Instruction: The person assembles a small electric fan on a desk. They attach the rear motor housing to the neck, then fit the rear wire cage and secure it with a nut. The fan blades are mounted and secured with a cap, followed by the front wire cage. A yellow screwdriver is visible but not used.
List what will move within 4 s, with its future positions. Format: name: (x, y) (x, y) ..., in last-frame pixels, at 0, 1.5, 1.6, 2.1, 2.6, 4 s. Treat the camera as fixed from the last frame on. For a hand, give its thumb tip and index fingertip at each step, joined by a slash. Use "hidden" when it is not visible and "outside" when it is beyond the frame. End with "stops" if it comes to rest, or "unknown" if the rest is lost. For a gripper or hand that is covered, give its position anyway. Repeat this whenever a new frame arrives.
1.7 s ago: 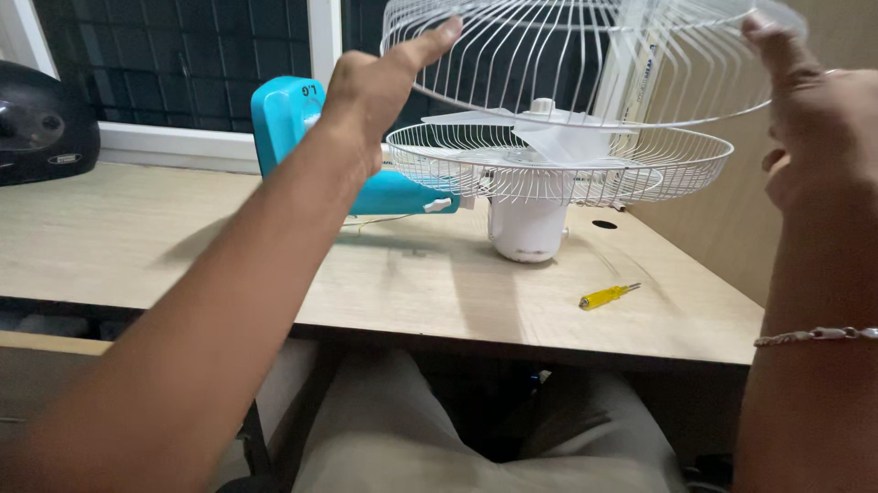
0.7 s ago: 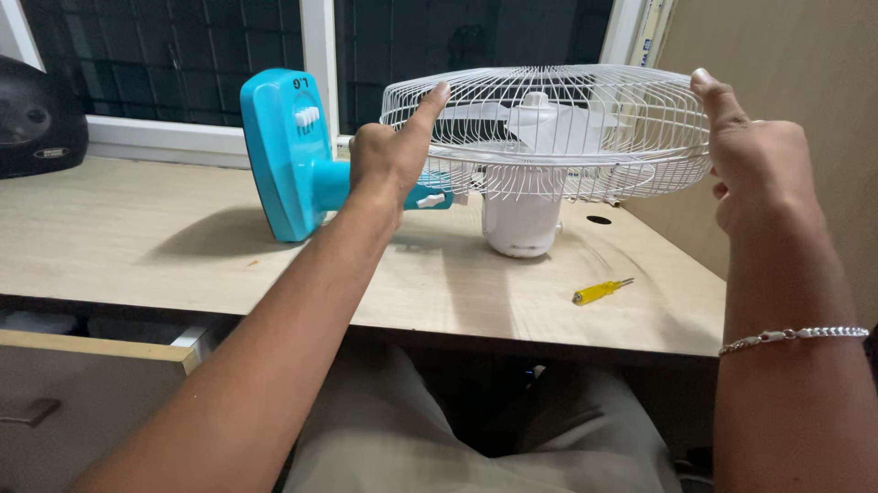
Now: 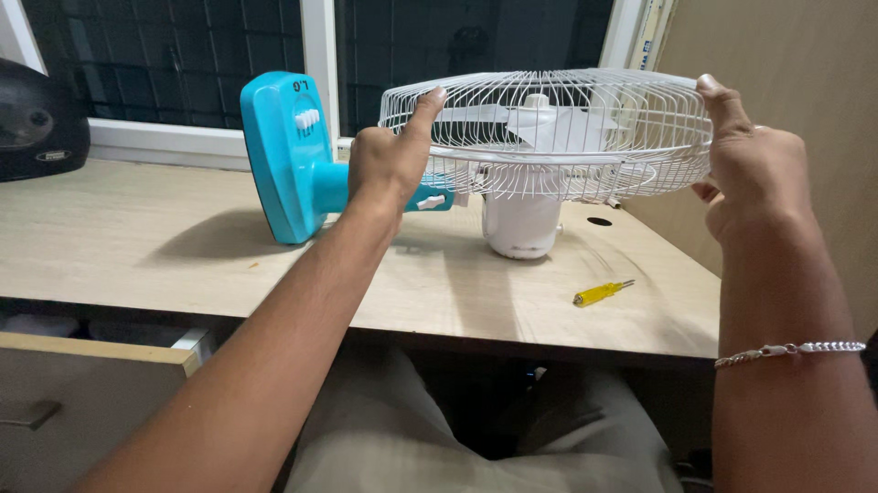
left hand: (443, 92)/(425, 165) (435, 105)/(414, 135) (435, 102)/(404, 131) (435, 104)/(391, 125) (435, 104)/(394, 121) (434, 148)/(397, 101)
right hand: (712, 78)/(699, 130) (707, 111)/(703, 141) (706, 113)/(706, 138) (708, 119)/(720, 126) (705, 119)/(715, 126) (675, 130)/(733, 113)

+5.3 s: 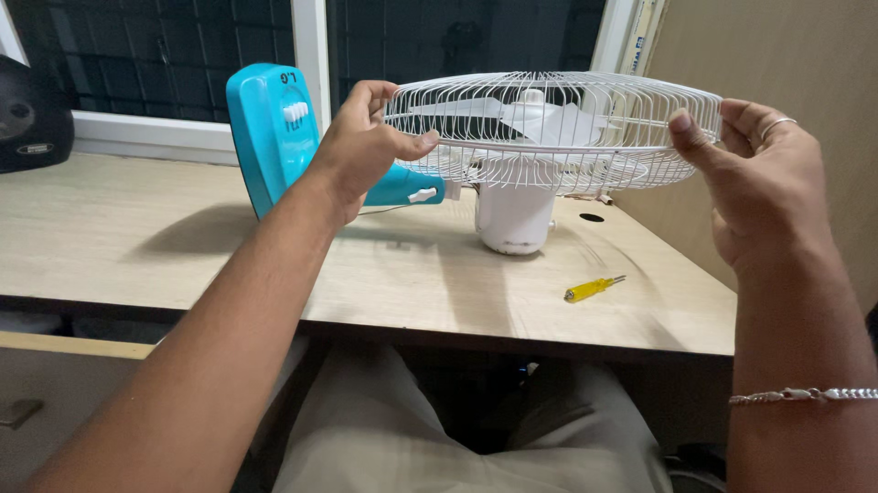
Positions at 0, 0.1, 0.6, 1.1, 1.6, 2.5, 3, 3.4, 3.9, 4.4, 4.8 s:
left hand: (434, 142)/(396, 92) (434, 141)/(395, 90) (434, 140)/(396, 93) (434, 144)/(401, 92) (421, 121)/(386, 98) (439, 113)/(381, 107) (418, 106)/(378, 109) (417, 106)/(380, 117) (410, 97)/(380, 111) (405, 97)/(389, 114) (422, 103)/(402, 122)
right hand: (682, 124)/(732, 113) (682, 125)/(728, 113) (676, 128)/(724, 116) (691, 129)/(738, 117) (725, 113)/(762, 120) (749, 96)/(717, 118) (705, 115)/(714, 125) (699, 116)/(715, 130) (697, 123)/(727, 129) (694, 124)/(730, 118) (695, 124)/(739, 116)

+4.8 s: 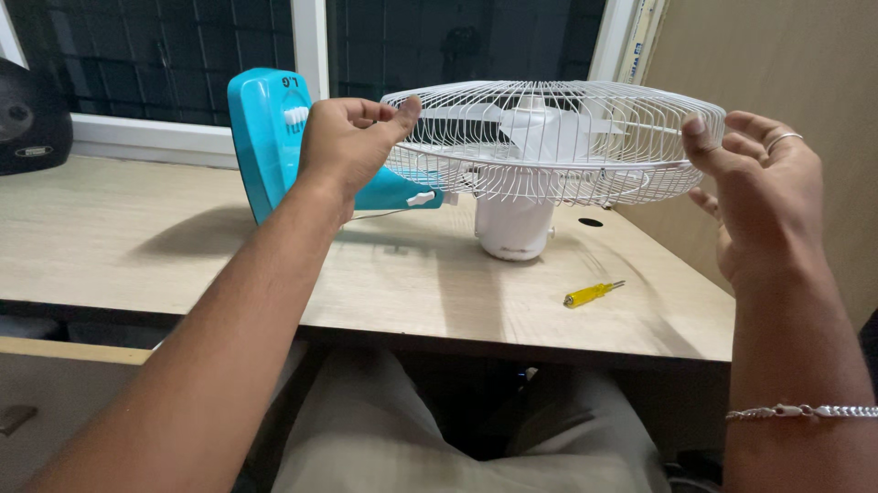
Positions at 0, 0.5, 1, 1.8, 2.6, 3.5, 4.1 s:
left hand: (421, 106)/(402, 125) (440, 116)/(412, 139) (439, 117)/(409, 124) (438, 113)/(415, 119) (445, 115)/(417, 130) (433, 115)/(411, 122) (416, 111)/(392, 119)
right hand: (692, 129)/(736, 121) (688, 132)/(721, 126) (690, 129)/(724, 122) (693, 119)/(725, 103) (690, 124)/(697, 115) (661, 155)/(702, 118) (662, 151)/(703, 114)

